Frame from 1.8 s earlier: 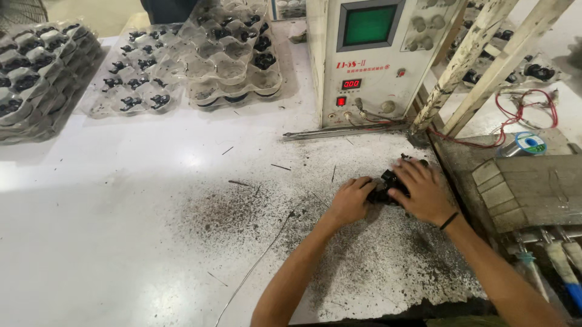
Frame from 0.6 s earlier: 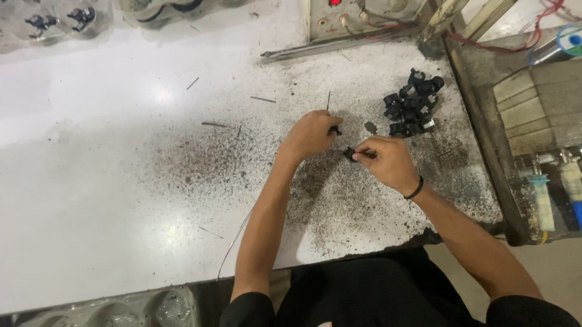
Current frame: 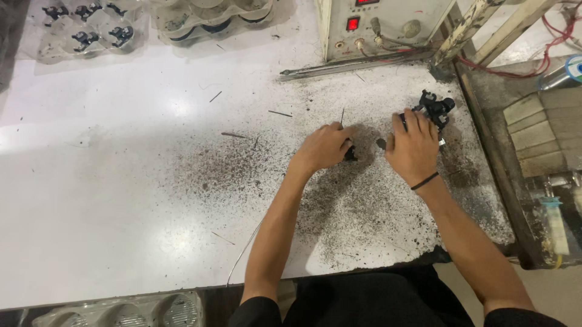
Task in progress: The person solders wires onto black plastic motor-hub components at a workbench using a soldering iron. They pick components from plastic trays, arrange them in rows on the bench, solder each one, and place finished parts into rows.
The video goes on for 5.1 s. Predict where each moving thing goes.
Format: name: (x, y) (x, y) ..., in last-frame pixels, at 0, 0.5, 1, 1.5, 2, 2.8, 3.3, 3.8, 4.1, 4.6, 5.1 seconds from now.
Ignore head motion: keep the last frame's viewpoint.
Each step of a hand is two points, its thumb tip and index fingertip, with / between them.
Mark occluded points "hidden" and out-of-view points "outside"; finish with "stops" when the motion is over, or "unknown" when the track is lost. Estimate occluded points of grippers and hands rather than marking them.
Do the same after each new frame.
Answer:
black plastic coil bobbin: (348, 145) (343, 144) (343, 144) (343, 144) (343, 144) (346, 149) (337, 142) stops
black plastic coil bobbin: (351, 156) (346, 156) (346, 156) (346, 156) (346, 156) (349, 159) (341, 153) stops
black plastic coil bobbin: hidden hidden hidden hidden hidden (367, 171) (348, 181) (343, 166) stops
black plastic coil bobbin: hidden hidden hidden hidden hidden hidden (398, 159) (394, 164) (358, 179) (342, 180) (342, 178)
black plastic coil bobbin: hidden hidden hidden hidden hidden hidden hidden (407, 151) (407, 151) (407, 151) (388, 169)
left hand: (350, 144)/(358, 131) outside outside outside outside (348, 167)/(353, 148) (339, 161)/(349, 146) (344, 176)/(351, 146) (342, 178)/(348, 150) (337, 174)/(348, 150) (341, 191)/(351, 144)
right hand: (391, 136)/(394, 122) (395, 141)/(391, 128) (392, 143)/(387, 135) (390, 141)/(390, 137) (393, 140)/(395, 137) (379, 169)/(372, 164) (353, 184)/(357, 184) (394, 179)/(385, 166) (365, 186)/(366, 180) (345, 186)/(353, 190) (397, 170)/(391, 166)

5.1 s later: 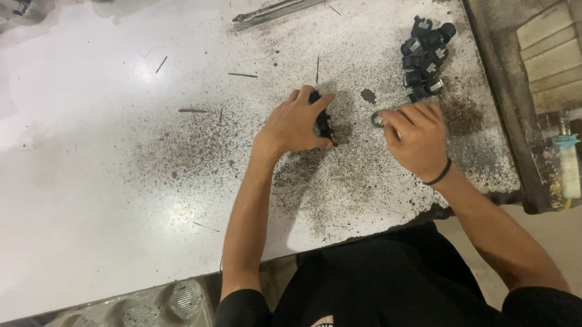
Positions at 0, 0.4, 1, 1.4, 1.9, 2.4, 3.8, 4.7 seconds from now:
black plastic coil bobbin: (378, 119) (362, 151) (333, 154) stops
black plastic coil bobbin: hidden hidden hidden (413, 107) (383, 133) (337, 166) stops
black plastic coil bobbin: hidden hidden hidden hidden hidden hidden (428, 88) (347, 192)
left hand: (328, 152)/(333, 96) (328, 151)/(332, 96) (331, 153)/(335, 94) (333, 168)/(342, 91) (333, 162)/(331, 132) (330, 159)/(333, 154) (328, 178)/(334, 169) (332, 193)/(338, 185)
right hand: (389, 119)/(382, 115) (378, 157)/(371, 143) (384, 124)/(383, 112) (412, 121)/(407, 113) (395, 142)/(385, 130) (339, 172)/(349, 173) (427, 110)/(429, 87) (347, 201)/(360, 202)

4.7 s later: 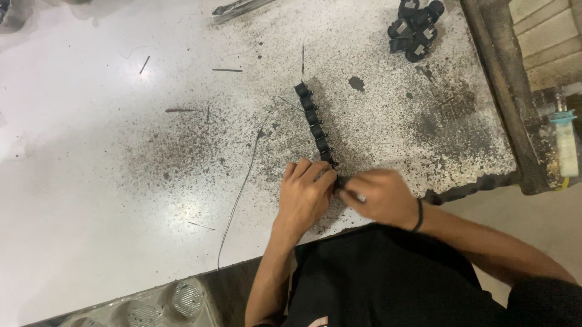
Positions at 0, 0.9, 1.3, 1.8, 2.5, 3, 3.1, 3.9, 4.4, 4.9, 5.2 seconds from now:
black plastic coil bobbin: hidden (296, 62) (298, 73) (298, 74) (298, 72) hidden hidden hidden hidden hidden hidden
black plastic coil bobbin: hidden hidden hidden (342, 72) (319, 62) stops
black plastic coil bobbin: hidden hidden hidden (398, 28) (396, 29) (343, 95) (333, 93) (326, 78) stops
black plastic coil bobbin: hidden hidden hidden hidden hidden (410, 5) (410, 5) (350, 99) (330, 95) stops
black plastic coil bobbin: hidden hidden hidden hidden hidden hidden hidden (421, 20) (416, 17) (337, 111) (336, 109)
left hand: (326, 184)/(332, 177) (285, 64)/(287, 55) (300, 75)/(300, 62) (298, 75)/(300, 59) (301, 75)/(298, 57) (319, 67)/(326, 53) (319, 68)/(329, 56) (328, 84)/(335, 66) (329, 86)/(336, 67) (332, 103)/(339, 71) (332, 102)/(339, 71)
right hand: (343, 192)/(355, 192) (306, 60)/(308, 55) (378, 54)/(372, 40) (333, 83)/(335, 60) (398, 40)/(407, 22) (346, 100)/(345, 90) (340, 98)/(340, 91) (356, 102)/(357, 98) (413, 31)/(430, 9) (341, 124)/(350, 118) (390, 60)/(406, 55)

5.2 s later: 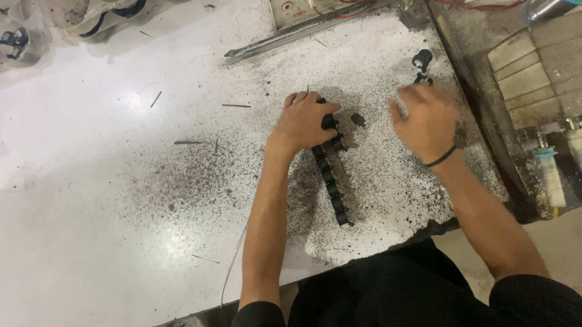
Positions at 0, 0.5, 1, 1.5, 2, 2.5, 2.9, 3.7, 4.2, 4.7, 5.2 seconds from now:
black plastic coil bobbin: (423, 81) (366, 135) (351, 164) (340, 159) (342, 159) (339, 156) (341, 157) stops
black plastic coil bobbin: (422, 59) (422, 59) (422, 59) (422, 59) (383, 106) (365, 173) (348, 173) stops
soldering iron with white and teal handle: (546, 157) (546, 157) (546, 157) (546, 157) (546, 157) (546, 157) (546, 157) (541, 156) (517, 223) (404, 185) (429, 222)
thin solder wire: (240, 238) (240, 238) (240, 238) (240, 238) (240, 238) (240, 238) (240, 238) (236, 241) (379, 246) (329, 262) (278, 279)
left hand: (332, 137)/(338, 109) (337, 154)/(340, 102) (338, 153)/(333, 107) (339, 151)/(339, 102) (344, 173)/(352, 99) (334, 162)/(337, 156) (336, 165)/(341, 158) (261, 153)/(259, 154) (403, 234)/(407, 232) (409, 212)/(419, 207) (323, 227)/(332, 214)
right hand: (385, 101)/(398, 96) (367, 148)/(368, 124) (358, 167)/(358, 159) (395, 89)/(400, 81) (390, 114)/(384, 101) (370, 178)/(375, 176) (350, 178)/(356, 178) (532, 184)/(546, 181) (505, 235)/(522, 231) (401, 269)/(412, 228) (443, 224)/(423, 212)

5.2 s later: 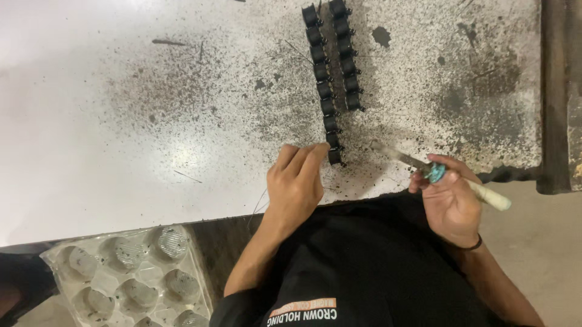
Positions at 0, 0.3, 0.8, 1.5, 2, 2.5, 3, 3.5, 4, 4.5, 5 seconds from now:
soldering iron with white and teal handle: (436, 173) (415, 194) (405, 199) (405, 197) (405, 199) (409, 195) (419, 195) (406, 180) (407, 175) (404, 180) (405, 181)
thin solder wire: (257, 205) (266, 208) (271, 206) (269, 212) (267, 216) (265, 217) hidden hidden hidden hidden hidden
left hand: (313, 161)/(325, 148) (328, 167)/(335, 154) (336, 171)/(338, 161) (333, 177)/(339, 160) (337, 175)/(341, 160) (333, 175)/(339, 159) (336, 172)/(337, 161) (332, 154)/(337, 143) (332, 161)/(339, 146) (334, 153)/(339, 142) (333, 155)/(338, 143)
right hand: (452, 178)/(433, 162) (427, 205)/(417, 184) (414, 205)/(409, 188) (416, 207)/(412, 188) (419, 208)/(416, 190) (417, 206)/(416, 186) (434, 202)/(428, 184) (418, 192)/(414, 171) (424, 189)/(415, 166) (419, 189)/(412, 169) (423, 193)/(418, 168)

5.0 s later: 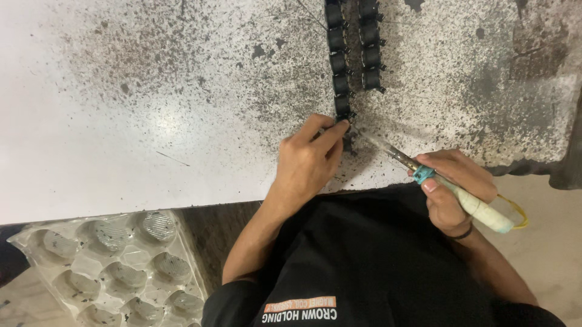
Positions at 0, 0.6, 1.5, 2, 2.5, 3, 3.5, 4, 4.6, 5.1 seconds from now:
soldering iron with white and teal handle: (424, 174) (425, 172) (424, 153) (428, 147) (431, 147) (440, 144) (431, 148) (441, 143) (428, 131) (439, 118)
thin solder wire: hidden hidden (349, 104) hidden hidden hidden hidden hidden (353, 81) hidden
left hand: (338, 136)/(345, 124) (338, 133)/(344, 122) (335, 113)/(345, 98) (339, 117)/(346, 103) (340, 114)/(347, 102) (342, 113)/(345, 104) (340, 110)/(346, 102) (342, 107)/(346, 97) (335, 93)/(346, 79) (341, 88)/(349, 79)
right hand: (433, 182)/(430, 154) (434, 179)/(431, 152) (431, 159)/(427, 137) (438, 154)/(431, 131) (441, 154)/(434, 131) (445, 154)/(437, 128) (443, 152)/(436, 129) (457, 148)/(449, 127) (436, 138)/(434, 115) (453, 124)/(441, 106)

